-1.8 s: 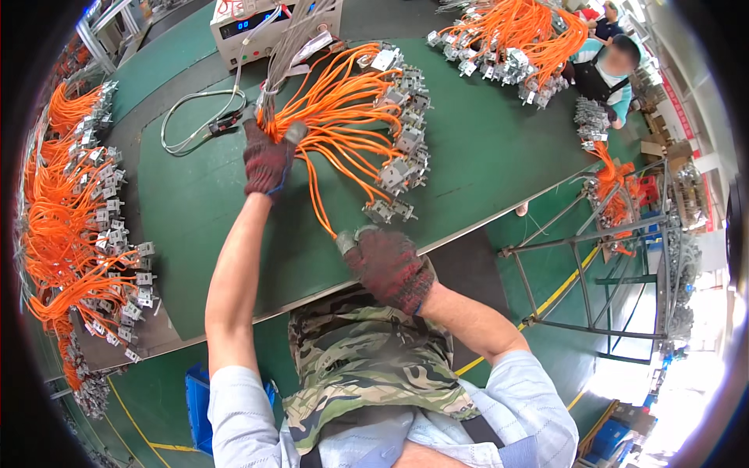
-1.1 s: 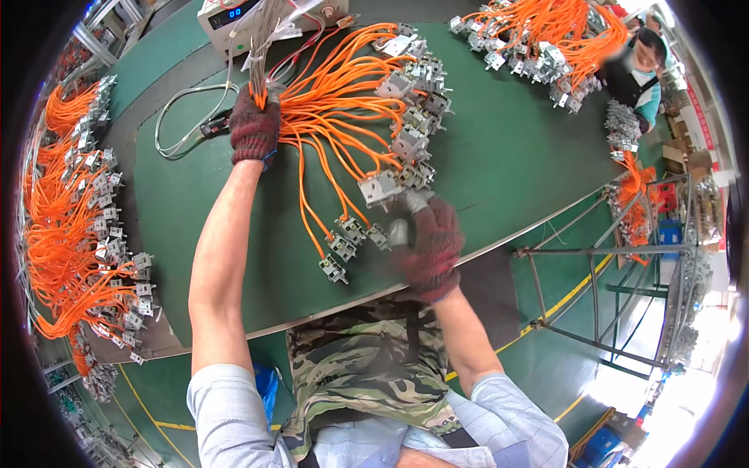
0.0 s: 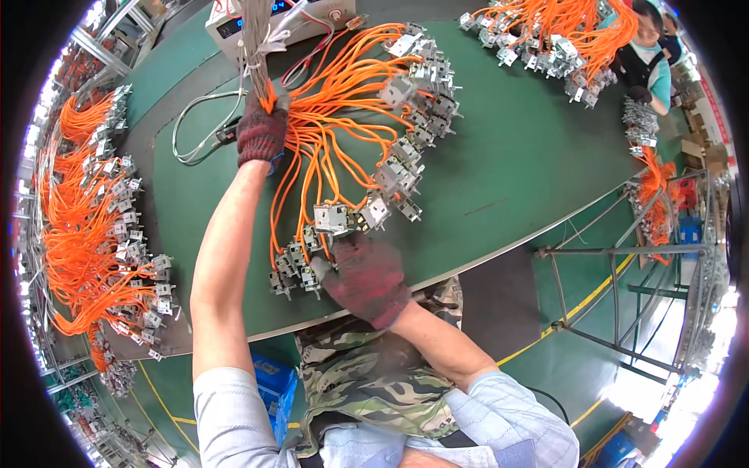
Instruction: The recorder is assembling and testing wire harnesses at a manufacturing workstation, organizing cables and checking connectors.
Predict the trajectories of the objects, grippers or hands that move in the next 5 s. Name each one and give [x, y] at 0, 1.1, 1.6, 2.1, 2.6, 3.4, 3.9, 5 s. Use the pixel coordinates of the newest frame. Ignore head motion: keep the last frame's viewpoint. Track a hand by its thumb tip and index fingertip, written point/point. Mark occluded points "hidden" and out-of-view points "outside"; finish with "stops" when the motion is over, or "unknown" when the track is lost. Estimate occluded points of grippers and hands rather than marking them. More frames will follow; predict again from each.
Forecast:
left hand: [287, 97]/[265, 90] [362, 209]/[339, 186] [370, 239]/[349, 215] [336, 251]/[335, 224] [357, 186]/[370, 176] [380, 181]/[381, 159] [392, 199]/[387, 182] [421, 220]/[415, 195]
right hand: [325, 267]/[335, 248] [338, 285]/[348, 271] [393, 230]/[384, 200] [373, 262]/[372, 232] [398, 228]/[407, 205] [395, 186]/[417, 144] [414, 167]/[416, 132] [407, 124]/[417, 73]

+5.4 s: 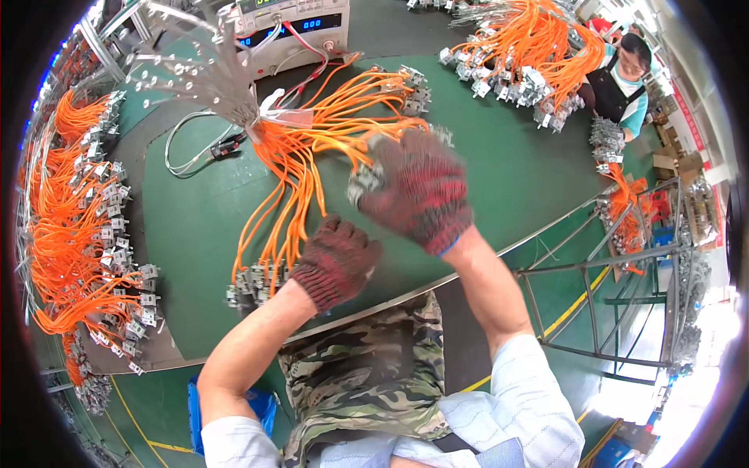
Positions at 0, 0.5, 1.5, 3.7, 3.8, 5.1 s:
bundle of orange cables with metal connectors: [302, 146] [316, 157] [310, 157] [304, 153] stops
left hand: [364, 267]/[363, 252] [364, 239]/[360, 218] [367, 228]/[370, 212] [390, 194]/[392, 171] [391, 193]/[391, 170] [391, 158]/[400, 140]
right hand: [365, 189]/[373, 144] [365, 267]/[382, 222] [415, 220]/[412, 207] [418, 193]/[429, 167] [417, 192]/[428, 166] [421, 174]/[417, 151]

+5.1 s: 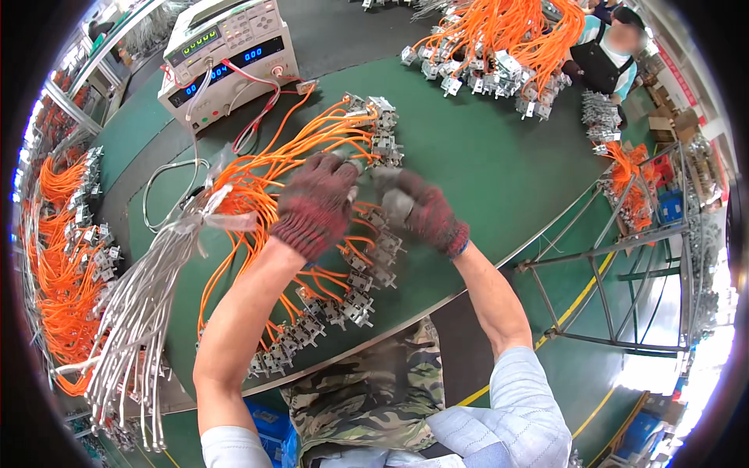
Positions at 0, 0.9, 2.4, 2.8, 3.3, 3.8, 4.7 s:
bundle of orange cables with metal connectors: [255, 201] [261, 207] [257, 197] [257, 197] [258, 195] [265, 204] [284, 219]
left hand: [350, 190]/[356, 169] [366, 180]/[359, 175] [376, 154]/[363, 136] [383, 162]/[368, 144] [366, 153]/[368, 131] [365, 158]/[375, 140] [351, 125]/[347, 96]
right hand: [385, 203]/[379, 176] [382, 221]/[396, 160] [414, 160]/[414, 141] [399, 164]/[402, 146] [398, 165]/[398, 149] [396, 156]/[398, 139] [379, 125]/[377, 111]

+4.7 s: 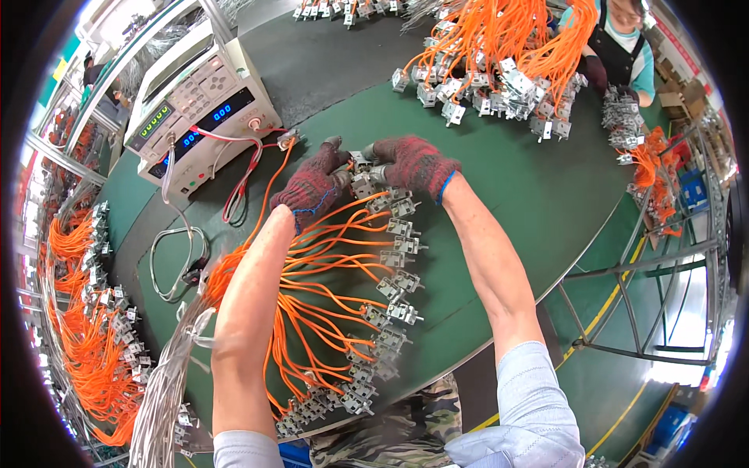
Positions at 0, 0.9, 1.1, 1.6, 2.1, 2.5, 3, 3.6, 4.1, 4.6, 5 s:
bundle of orange cables with metal connectors: [287, 287] [288, 283] [285, 278] [284, 285] [298, 283] [304, 291] [280, 286] [263, 297] [249, 287] [254, 305] [254, 305]
test probe with grey lead: [193, 274] [193, 274] [193, 274] [193, 274] [193, 274] [193, 274] [193, 274] [193, 274] [187, 262] [138, 288] [162, 444]
left hand: [345, 177]/[338, 141] [292, 159]/[284, 141] [297, 170]/[295, 149] [328, 202]/[336, 189] [337, 191]/[338, 175] [347, 194]/[349, 182] [253, 319]/[233, 308] [263, 214]/[267, 209] [225, 247]/[218, 236] [171, 231]/[167, 216] [171, 372]/[166, 324]
right hand: [375, 173]/[372, 154] [383, 173]/[375, 169] [388, 172]/[379, 149] [380, 181]/[354, 146] [365, 176]/[352, 153] [372, 170]/[371, 156] [374, 168]/[377, 160] [433, 204]/[442, 196] [472, 211]/[465, 201] [474, 193]/[473, 187] [379, 274]/[377, 234]

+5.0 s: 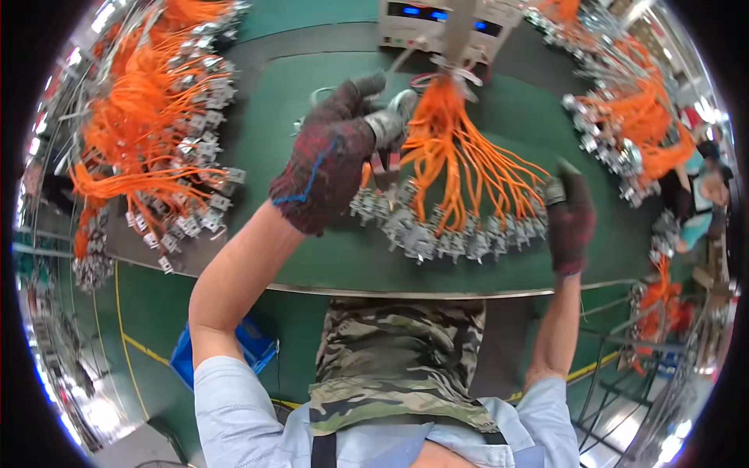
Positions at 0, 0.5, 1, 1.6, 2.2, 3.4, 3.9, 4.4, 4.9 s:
bundle of orange cables with metal connectors: [445, 146] [445, 146] [441, 154] [442, 145] [451, 145] [451, 143] [445, 144] [425, 137] [438, 136]
test probe with grey lead: [386, 146] [501, 225] [440, 238] [505, 253] [557, 307] [636, 217] [620, 258] [622, 249] [627, 232]
left hand: [394, 117]/[386, 91] [418, 268]/[425, 206] [361, 239]/[371, 198] [376, 212]/[402, 177] [390, 208]/[427, 182] [392, 194]/[422, 167] [507, 237]/[524, 221] [524, 210]/[532, 181] [528, 202]/[527, 172]
right hand: [549, 183]/[557, 162] [472, 235]/[485, 191] [428, 257]/[433, 213] [479, 257]/[488, 225] [548, 304]/[548, 276] [632, 224]/[631, 193] [588, 257]/[592, 235] [547, 244]/[544, 217] [569, 246]/[555, 202]

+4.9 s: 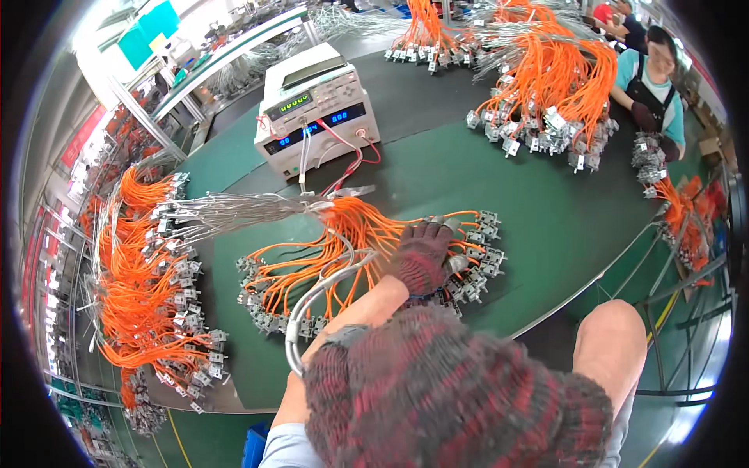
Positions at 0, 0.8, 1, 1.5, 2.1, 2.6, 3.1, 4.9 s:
test probe with grey lead: [310, 369] [522, 209] [536, 213] [526, 220] [500, 205] [518, 210] [517, 224] [495, 236]
left hand: [462, 256]/[450, 227] [473, 235]/[461, 211] [473, 230]/[462, 212] [463, 240]/[460, 232] stops
right hand: [375, 354]/[357, 314] [523, 214]/[520, 206] [533, 210]/[532, 197] [531, 210]/[529, 204] [496, 204]/[495, 197] [507, 211]/[511, 201] [504, 225]/[511, 221] [486, 252]/[488, 234]

